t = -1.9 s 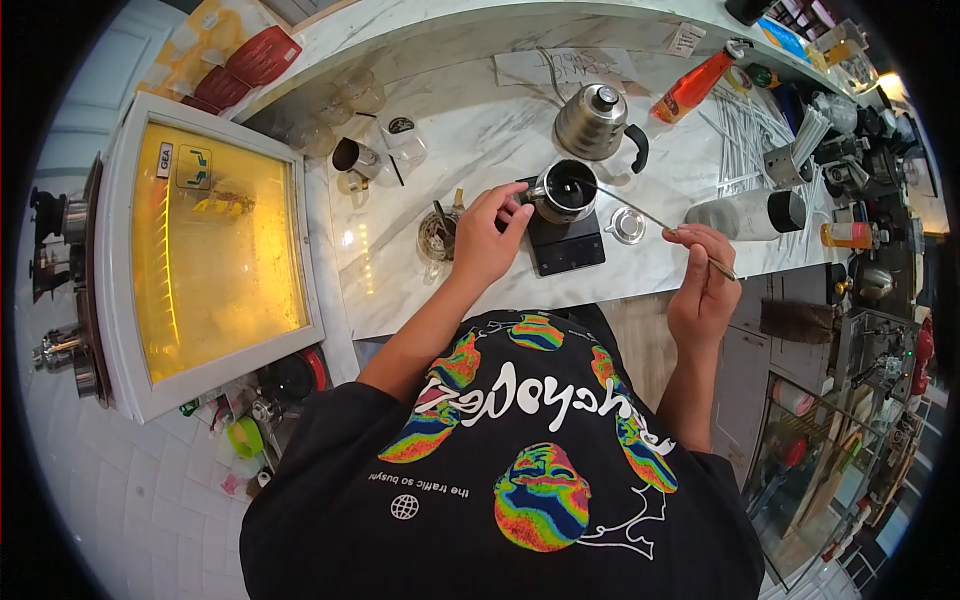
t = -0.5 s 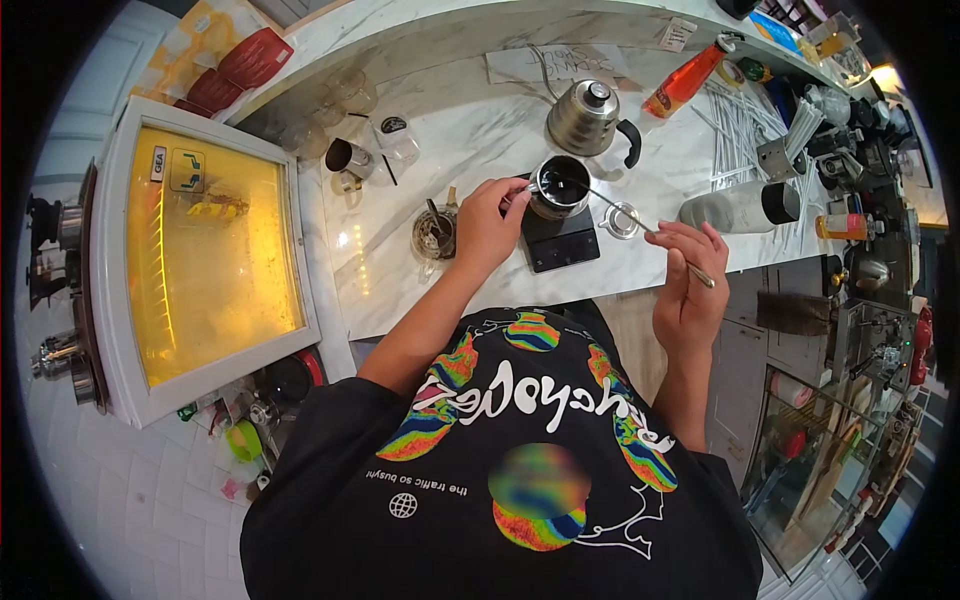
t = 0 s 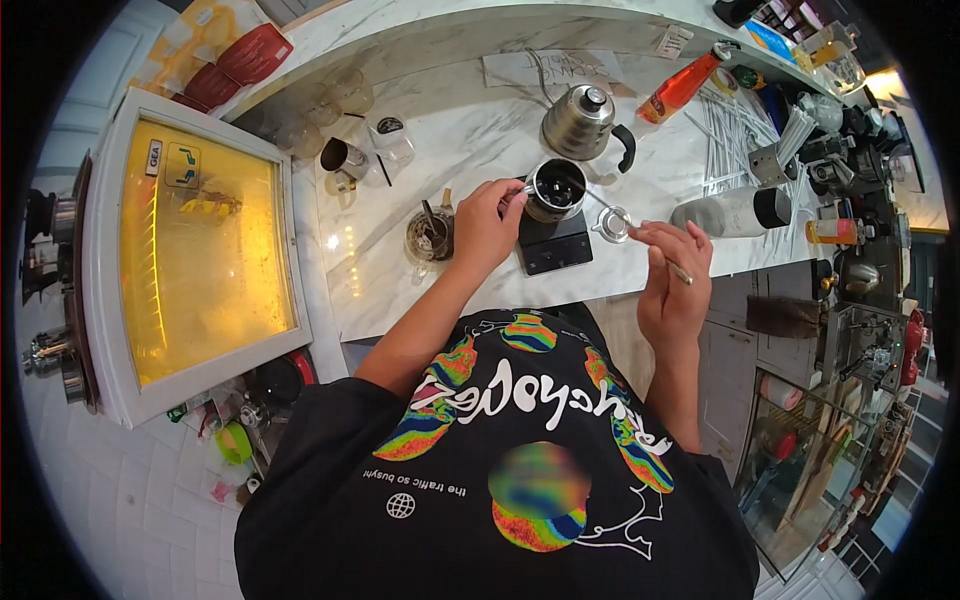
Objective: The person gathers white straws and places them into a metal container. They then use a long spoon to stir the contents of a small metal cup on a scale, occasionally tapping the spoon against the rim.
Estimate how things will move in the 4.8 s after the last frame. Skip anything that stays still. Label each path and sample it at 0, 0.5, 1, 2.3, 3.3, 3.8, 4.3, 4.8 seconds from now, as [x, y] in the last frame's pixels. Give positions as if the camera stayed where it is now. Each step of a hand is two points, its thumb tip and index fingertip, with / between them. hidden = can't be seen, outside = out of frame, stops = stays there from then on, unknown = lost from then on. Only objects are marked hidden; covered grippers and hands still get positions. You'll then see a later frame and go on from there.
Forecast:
long metal bar spoon: [626, 223] [632, 233] [635, 211] [662, 205] [657, 206] [665, 200] [661, 194] [668, 192]
right hand: [653, 247]/[642, 241] [662, 255]/[649, 249] [668, 237]/[655, 230] [691, 215]/[685, 216] [684, 218]/[678, 217] [698, 211]/[690, 211] [694, 201]/[683, 204] [702, 195]/[692, 199]

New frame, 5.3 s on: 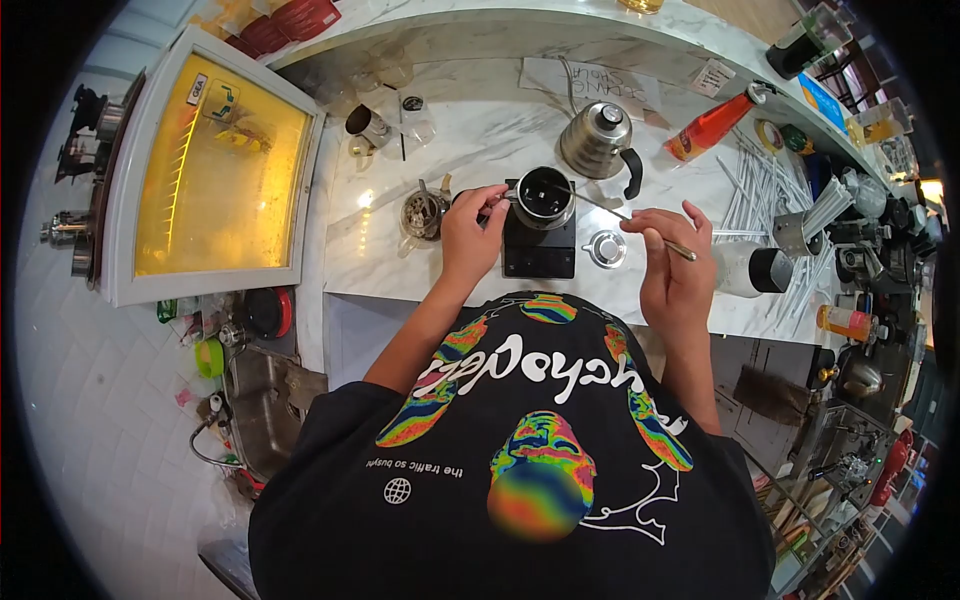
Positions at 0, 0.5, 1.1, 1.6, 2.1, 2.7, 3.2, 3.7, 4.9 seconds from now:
long metal bar spoon: [618, 216] [629, 217] [625, 212] [612, 222] [623, 211] [619, 212] [633, 210] [623, 212] [642, 212]
right hand: [645, 230]/[635, 228] [655, 232]/[648, 228] [653, 231]/[645, 226] [640, 234]/[632, 232] [650, 228]/[643, 224] [646, 228]/[636, 225] [663, 226]/[653, 223] [657, 223]/[643, 221] [715, 216]/[687, 215]

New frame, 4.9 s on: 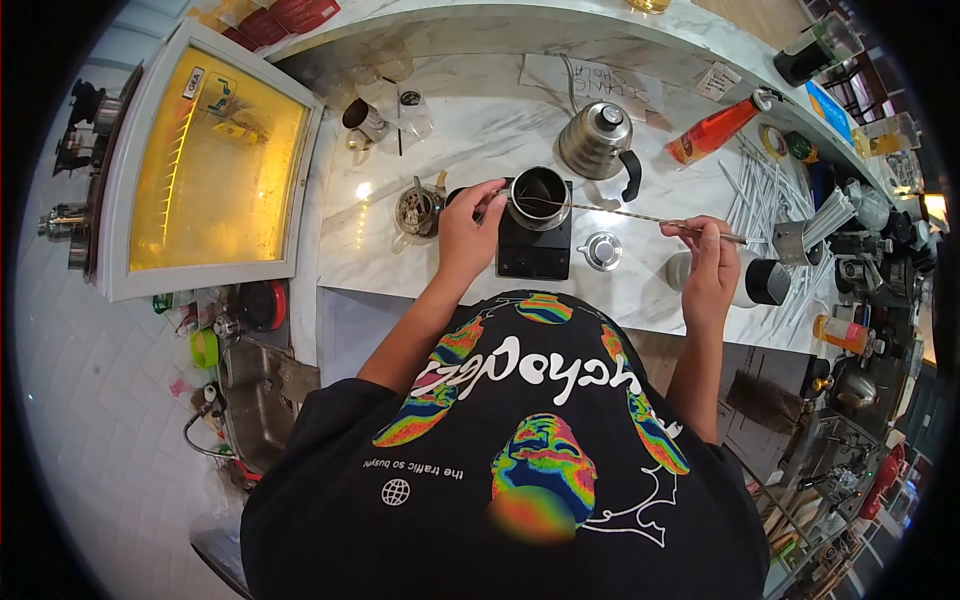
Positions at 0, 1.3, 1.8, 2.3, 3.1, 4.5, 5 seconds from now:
long metal bar spoon: [638, 217] [621, 247] [621, 255] [572, 261] [547, 258] [558, 269] [598, 261]
round metal coffee filter press disc: [537, 201] [534, 193] [529, 191] [472, 203] [459, 204] stops
left hand: [501, 198]/[500, 183] [455, 252]/[456, 236] [453, 248]/[455, 233] [427, 250]/[429, 235] [413, 251]/[415, 237] [413, 258]/[415, 245] [455, 225]/[457, 210]
right hand: [713, 225]/[684, 222] [689, 289]/[671, 280] [684, 305]/[669, 294] [642, 308]/[625, 299] [605, 296]/[590, 288] [623, 321]/[608, 310] [653, 333]/[634, 308]

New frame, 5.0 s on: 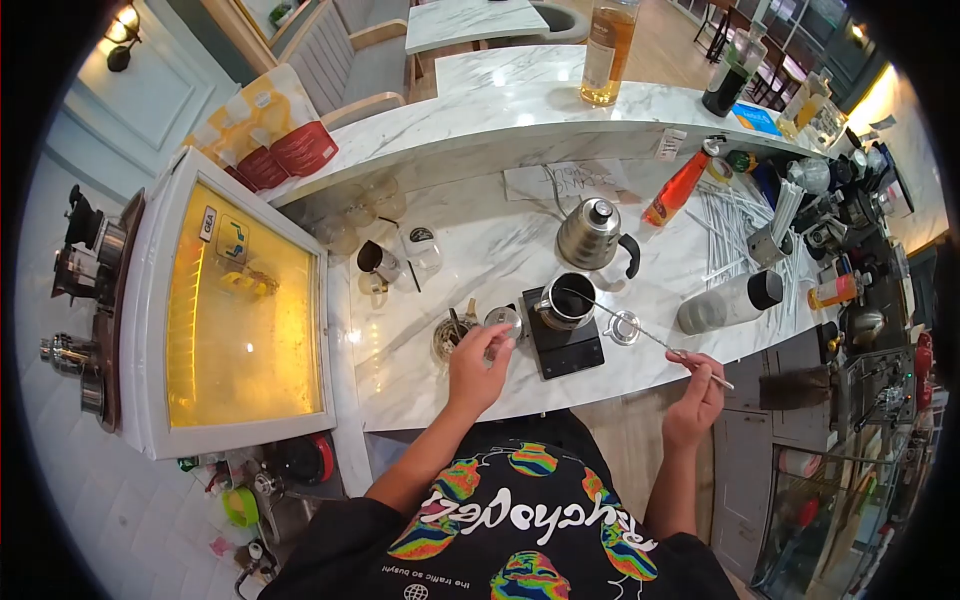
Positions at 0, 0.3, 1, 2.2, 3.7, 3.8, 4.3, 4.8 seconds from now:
long metal bar spoon: [645, 333] [635, 336] [617, 358] [619, 351] [641, 333] [644, 326] [654, 304] [656, 299]
left hand: [511, 343]/[509, 329] [537, 311]/[535, 294] [545, 307]/[541, 298] stops
right hand: [705, 367]/[684, 357] [669, 362]/[652, 354] [636, 386]/[630, 377] [642, 373]/[636, 366] [681, 347]/[664, 343] [684, 336]/[668, 334] [696, 300]/[678, 304] [688, 292]/[672, 298]

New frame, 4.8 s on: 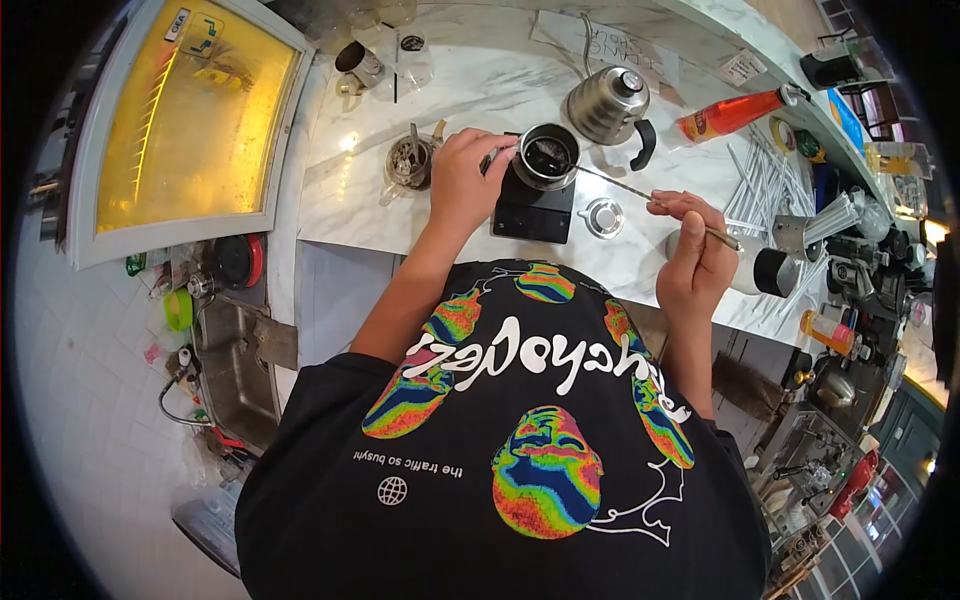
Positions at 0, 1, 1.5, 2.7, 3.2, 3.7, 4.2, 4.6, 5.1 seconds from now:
right hand: [690, 210]/[666, 207] [691, 206]/[670, 204] [688, 208]/[669, 207] [693, 209]/[673, 210] [694, 208]/[675, 206] [687, 208]/[668, 209] [686, 204]/[672, 204] [664, 215]/[652, 218] [676, 216]/[659, 216]

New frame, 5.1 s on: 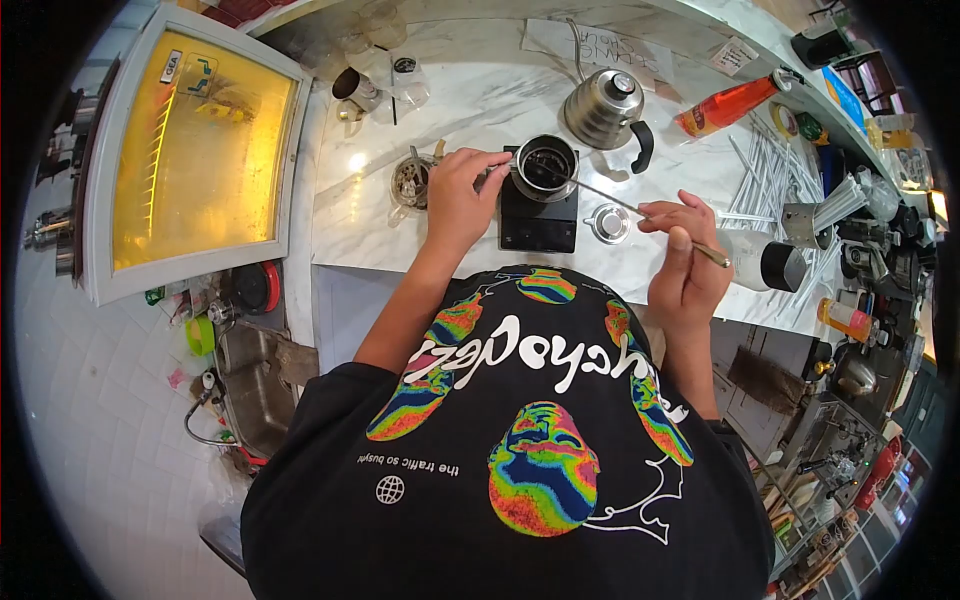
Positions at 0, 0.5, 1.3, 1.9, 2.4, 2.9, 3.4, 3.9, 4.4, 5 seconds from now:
long metal bar spoon: [634, 210] [643, 195] [640, 201] [637, 203] [642, 200] [640, 196] [631, 191] [647, 200] [637, 204] [562, 230]
left hand: [502, 170]/[504, 158] [506, 170]/[507, 159] [505, 170]/[506, 159] [505, 169]/[506, 158] [505, 169]/[506, 158] [502, 171]/[504, 158] [502, 171]/[504, 158] [505, 177]/[506, 158] [453, 220]/[443, 199] [424, 217]/[420, 199]
right hand: [669, 223]/[654, 224] [677, 210]/[664, 211] [673, 214]/[660, 217] [672, 212]/[655, 216] [681, 208]/[663, 212] [673, 203]/[657, 205] [669, 207]/[654, 202] [691, 223]/[669, 213] [732, 261]/[701, 236] [635, 268]/[613, 254]

